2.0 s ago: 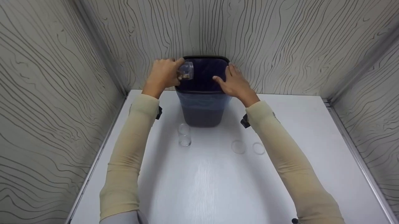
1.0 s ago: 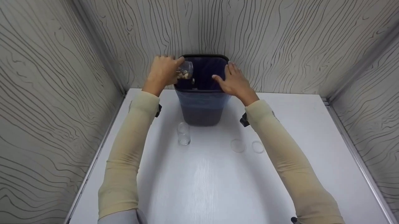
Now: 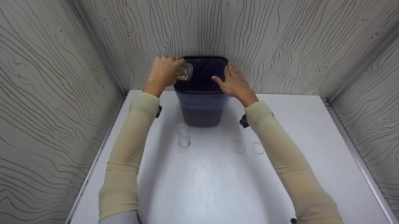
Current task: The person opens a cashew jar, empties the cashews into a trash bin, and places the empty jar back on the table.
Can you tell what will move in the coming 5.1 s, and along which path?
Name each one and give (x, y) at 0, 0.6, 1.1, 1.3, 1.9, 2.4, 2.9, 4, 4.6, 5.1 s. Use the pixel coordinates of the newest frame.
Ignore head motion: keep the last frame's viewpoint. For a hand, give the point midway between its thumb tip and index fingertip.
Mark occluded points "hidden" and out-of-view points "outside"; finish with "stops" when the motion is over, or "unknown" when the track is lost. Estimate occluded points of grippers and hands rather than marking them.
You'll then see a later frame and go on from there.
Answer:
cashews: (182, 75) (183, 74) (185, 76) (190, 81) (183, 75) (184, 75) (190, 78) (185, 76) stops

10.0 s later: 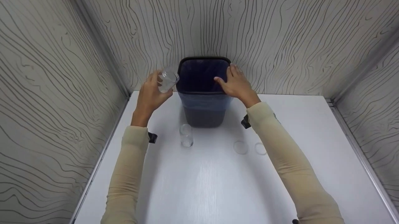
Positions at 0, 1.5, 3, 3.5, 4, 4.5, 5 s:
clear cashew jar: (167, 81) (161, 93) (161, 111) (162, 117) (163, 122) (163, 126) (163, 129)
left hand: (172, 86) (169, 98) (169, 117) (171, 123) (173, 128) (173, 131) (173, 134)

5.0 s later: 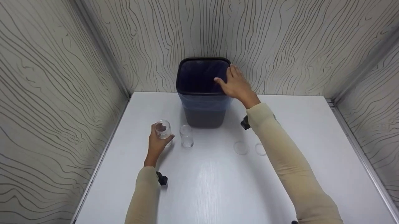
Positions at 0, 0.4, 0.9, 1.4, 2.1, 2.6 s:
left hand: (173, 135) (173, 137) (172, 138) (172, 138) (169, 134) (168, 127)

